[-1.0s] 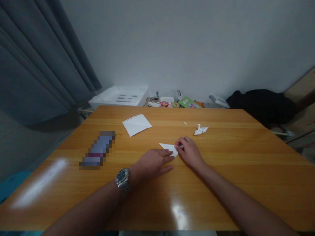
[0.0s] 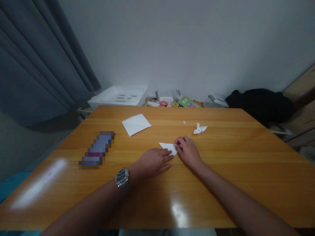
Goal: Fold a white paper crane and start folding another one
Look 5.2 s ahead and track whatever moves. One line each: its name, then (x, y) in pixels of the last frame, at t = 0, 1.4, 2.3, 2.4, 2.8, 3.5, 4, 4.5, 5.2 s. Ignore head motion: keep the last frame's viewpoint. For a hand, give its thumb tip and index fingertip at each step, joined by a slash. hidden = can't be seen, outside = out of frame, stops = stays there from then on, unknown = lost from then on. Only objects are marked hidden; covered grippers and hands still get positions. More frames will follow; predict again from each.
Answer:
left hand: (171, 166)/(174, 157) (171, 161)/(174, 157) (170, 163)/(175, 155) (171, 165)/(175, 155) (171, 165)/(175, 154) (171, 166)/(175, 156) (172, 166)/(175, 156) (171, 166)/(173, 155) (168, 156)/(166, 145)
right hand: (176, 144)/(176, 145) (176, 144)/(176, 145) (179, 147)/(176, 141) (179, 157)/(173, 153) (180, 158)/(179, 159) (189, 143)/(185, 139) (182, 158)/(175, 150) (187, 148)/(182, 145) (175, 164)/(171, 165)

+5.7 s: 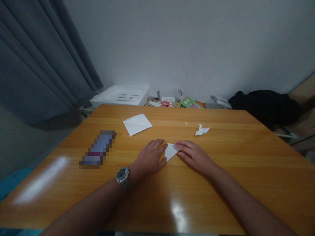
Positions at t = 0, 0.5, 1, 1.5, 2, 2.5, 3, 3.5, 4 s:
left hand: (165, 158)/(168, 146) (170, 160)/(170, 147) (169, 159)/(171, 151) (170, 160)/(171, 152) (171, 158)/(172, 151) (169, 154)/(168, 154) (168, 151)/(166, 153) (169, 151)/(168, 154) (166, 149)/(168, 148)
right hand: (180, 154)/(173, 146) (178, 157)/(173, 154) (178, 155)/(175, 156) (177, 159)/(174, 155) (177, 154)/(175, 154) (176, 155)/(174, 152) (177, 154)/(172, 149) (175, 157)/(171, 154) (175, 158)/(173, 157)

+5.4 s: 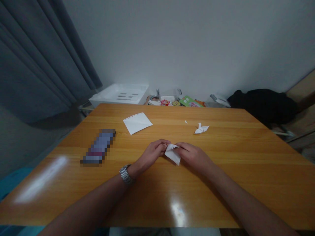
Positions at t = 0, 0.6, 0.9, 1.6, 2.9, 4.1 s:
small folded white origami paper: (172, 154) (167, 152) (166, 152) (170, 155) (171, 163) (168, 158)
left hand: (167, 145)/(171, 145) (167, 144)/(165, 141) (167, 143)/(164, 140) (170, 146)/(168, 147) (173, 149)/(171, 151) (170, 146)/(168, 148)
right hand: (179, 153)/(173, 151) (177, 157)/(172, 154) (180, 154)/(178, 155) (174, 152)/(172, 153) (173, 152)/(172, 155) (174, 153)/(174, 158)

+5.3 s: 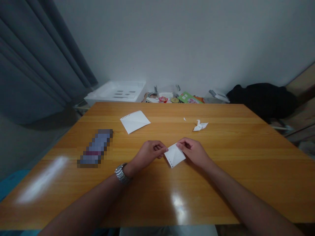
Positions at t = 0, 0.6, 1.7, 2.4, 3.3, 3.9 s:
small folded white origami paper: (175, 155) (174, 152) (171, 150) (171, 147) (171, 147) (171, 150)
left hand: (169, 149)/(166, 153) (171, 161)/(174, 156) (168, 162)/(173, 151) (169, 163)/(173, 152) (168, 167)/(176, 157) (166, 158)/(170, 146)
right hand: (177, 144)/(177, 147) (175, 144)/(176, 145) (179, 155)/(174, 144) (177, 152)/(172, 143) (181, 157)/(176, 144) (180, 155)/(174, 150)

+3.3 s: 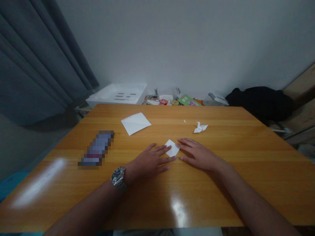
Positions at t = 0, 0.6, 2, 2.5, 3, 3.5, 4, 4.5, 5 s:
small folded white origami paper: (171, 148) (171, 151) (172, 152) (173, 155) stops
left hand: (169, 169)/(176, 159) (167, 159)/(170, 148) (169, 159)/(171, 153) (170, 167)/(174, 161) (172, 170)/(177, 160) (172, 171)/(177, 162) (172, 170)/(176, 162) (173, 172)/(177, 164) (172, 174)/(177, 164)
right hand: (182, 159)/(176, 146) (181, 156)/(174, 151) (178, 152)/(174, 154) (179, 150)/(177, 151) (177, 149)/(178, 150) stops

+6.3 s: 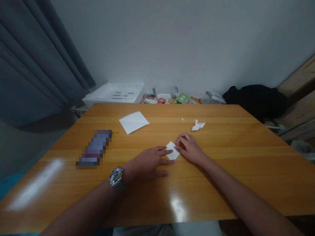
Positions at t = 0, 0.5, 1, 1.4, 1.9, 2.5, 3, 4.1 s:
left hand: (169, 176)/(175, 163) (168, 176)/(175, 163) (168, 175)/(177, 162) (169, 166)/(177, 155) (165, 155)/(170, 152) (167, 149)/(166, 151) (167, 147)/(165, 148) (172, 161)/(173, 148)
right hand: (176, 146)/(178, 146) (178, 144)/(178, 145) (174, 151)/(178, 146) (176, 150)/(173, 145) (176, 151)/(172, 151) (174, 156)/(169, 153) (173, 155)/(169, 152) (180, 151)/(172, 146)

